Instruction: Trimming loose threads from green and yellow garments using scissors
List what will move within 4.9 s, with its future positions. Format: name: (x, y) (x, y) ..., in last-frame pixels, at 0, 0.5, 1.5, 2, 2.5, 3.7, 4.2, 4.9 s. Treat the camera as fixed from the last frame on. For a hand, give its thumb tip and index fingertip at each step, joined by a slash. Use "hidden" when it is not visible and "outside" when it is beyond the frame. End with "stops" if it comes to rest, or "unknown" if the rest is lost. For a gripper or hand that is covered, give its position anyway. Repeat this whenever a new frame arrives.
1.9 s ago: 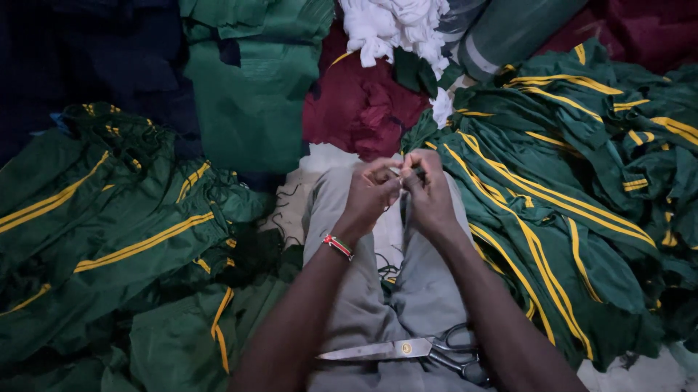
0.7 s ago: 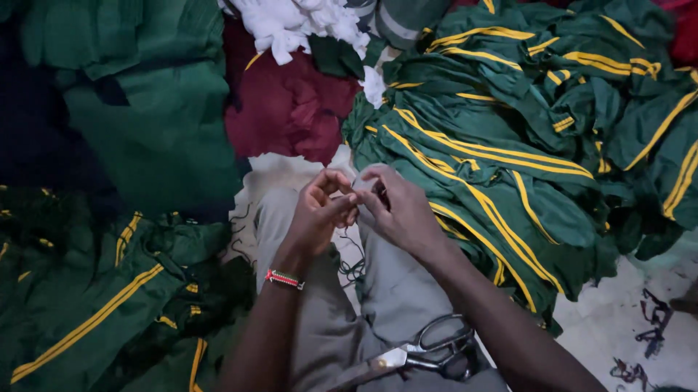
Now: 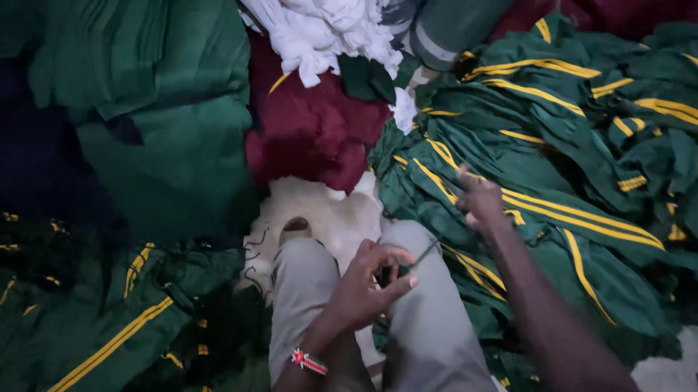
green trousers with yellow stripes: (458, 201) (456, 185) (290, 161) (262, 149) (215, 127) (409, 338) (401, 366) (397, 355)
long metal threading needle: (453, 186) (491, 132) hidden hidden (565, 176) hidden (487, 356) (419, 362)
dark green drawstring cord: (425, 253) (414, 252) (388, 317) (388, 327) (404, 331) hidden hidden hidden
left hand: (414, 281)/(413, 263) (402, 273)/(400, 265) (57, 46)/outside (142, 69)/outside (153, 113)/(281, 76) outside/(447, 382) outside/(433, 370) outside/(419, 346)
right hand: (472, 168)/(472, 187) (492, 149)/(493, 147) (425, 235)/(409, 242) (517, 237)/(503, 218) (558, 231)/(544, 200) (468, 286)/(449, 301) (570, 365)/(540, 355) (452, 350)/(447, 361)

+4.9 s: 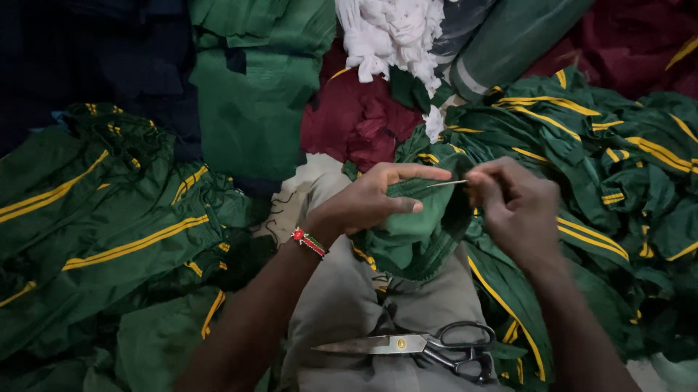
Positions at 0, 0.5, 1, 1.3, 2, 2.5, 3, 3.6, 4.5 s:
green trousers with yellow stripes: (417, 231) (402, 227) (415, 236) (417, 223) (423, 223) (432, 234) (424, 221) (419, 214) (430, 227)
left hand: (427, 205)/(449, 173) (415, 192)/(438, 170) (416, 182)/(418, 176) (393, 185)/(407, 172) (407, 191)/(418, 185) (439, 191)/(425, 193) (431, 186)/(427, 180) (371, 194)/(392, 173) (431, 188)/(418, 201)
right hand: (471, 172)/(466, 181) (412, 185)/(420, 168) (413, 181)/(412, 167) (445, 171)/(445, 174) (454, 176)/(461, 186) (462, 168)/(431, 179) (442, 193)/(451, 188) (455, 179)/(460, 180) (468, 192)/(464, 207)

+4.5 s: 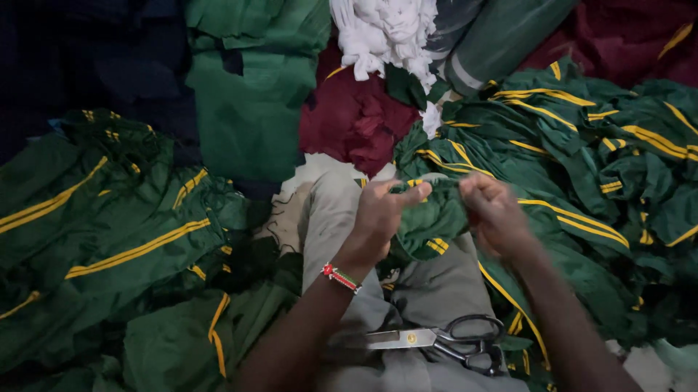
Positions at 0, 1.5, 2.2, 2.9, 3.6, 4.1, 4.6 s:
green trousers with yellow stripes: (431, 220) (422, 198) (422, 208) (430, 227) (435, 217) (442, 208) (447, 217)
left hand: (431, 182)/(418, 195) (383, 176)/(400, 158) (385, 194)/(399, 176) (422, 203)/(419, 209) (435, 175)/(428, 202) (423, 172)/(424, 203) (440, 167)/(427, 192)
right hand: (467, 184)/(464, 200) (464, 152)/(468, 151) (459, 166)/(467, 167) (444, 187)/(452, 192) (486, 161)/(442, 178) (474, 174)/(484, 175) (442, 190)/(449, 152)

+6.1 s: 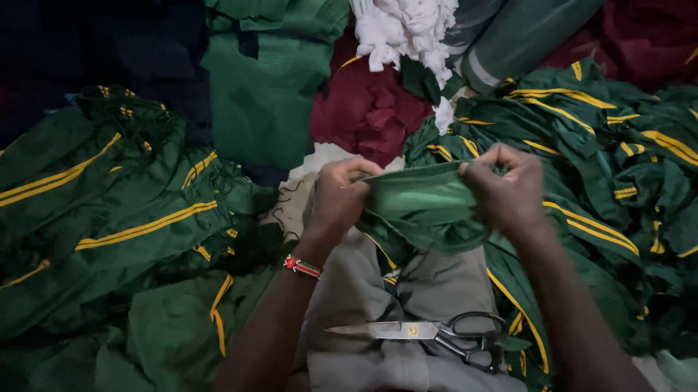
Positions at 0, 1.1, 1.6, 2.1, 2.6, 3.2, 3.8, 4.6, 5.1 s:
green trousers with yellow stripes: (428, 209) (433, 225) (445, 222) (443, 185) (443, 178) (429, 165) (446, 172) (482, 112) (452, 203)
left hand: (376, 191)/(394, 173) (430, 188)/(434, 191) (447, 171)/(418, 211) (407, 149)/(387, 190) (441, 129)/(428, 140) (381, 140)/(390, 121) (428, 127)/(442, 104) (439, 52)/(465, 34) (452, 161)/(450, 161)
right hand: (461, 173)/(466, 174) (438, 164)/(447, 174) (482, 178)/(480, 191) (495, 164)/(500, 161) (466, 141)/(481, 140) (441, 110)/(452, 110) (440, 112)/(456, 97) (558, 64)/(570, 76) (487, 148)/(504, 159)

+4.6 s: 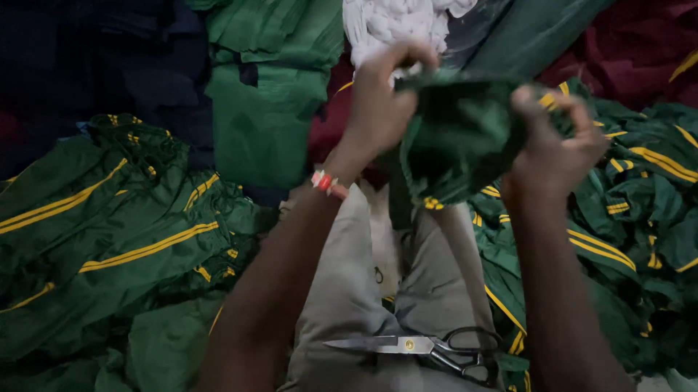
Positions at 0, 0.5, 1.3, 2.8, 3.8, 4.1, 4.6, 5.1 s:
green trousers with yellow stripes: (456, 139) (435, 223) (442, 217) (433, 202) (431, 208) (432, 197) (444, 213) (438, 219)
dark green drawstring cord: hidden hidden (452, 168) (387, 231) (402, 246) (404, 233) hidden hidden
left hand: (415, 87)/(435, 71) (432, 184)/(430, 183) (435, 147)/(424, 176) (410, 155)/(420, 146) (430, 153)/(433, 154) (399, 163)/(419, 144) (440, 160)/(441, 173) (439, 161)/(430, 171)
right hand: (521, 96)/(533, 106) (466, 171)/(481, 181) (475, 161)/(486, 180) (448, 153)/(450, 155) (429, 152)/(431, 137) (463, 149)/(474, 150) (445, 160)/(450, 153) (430, 133)/(424, 145)

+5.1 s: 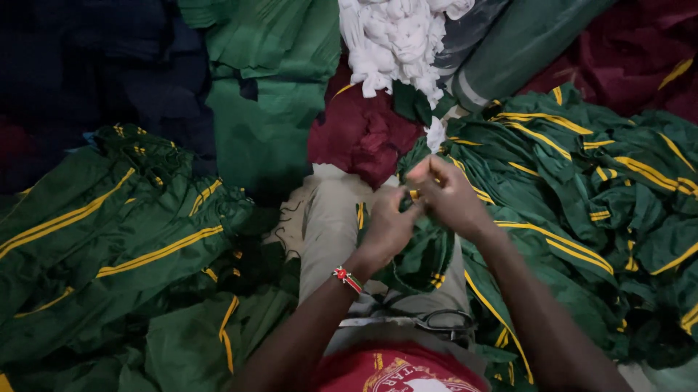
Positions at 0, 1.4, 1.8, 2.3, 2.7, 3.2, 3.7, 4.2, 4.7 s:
green trousers with yellow stripes: (423, 248) (438, 214) (428, 217) (433, 232) (438, 224) (430, 246) (420, 223) (408, 241) (418, 225)
long metal threading needle: hidden hidden hidden hidden hidden hidden (401, 186) (403, 196) (486, 168)
left hand: (425, 196)/(417, 202) (428, 166)/(416, 189) (418, 177)/(420, 176) (430, 198)/(429, 173) (415, 197)/(426, 195) (424, 197)/(429, 211) (400, 199)/(387, 165) (387, 176)/(402, 197) (443, 189)/(422, 166)
right hand: (417, 171)/(412, 180) (450, 197)/(462, 132) (451, 178)/(457, 168) (437, 185)/(447, 171) (471, 176)/(478, 185) (434, 201)/(443, 195) (433, 181)/(437, 191) (416, 193)/(410, 190) (470, 160)/(447, 156)

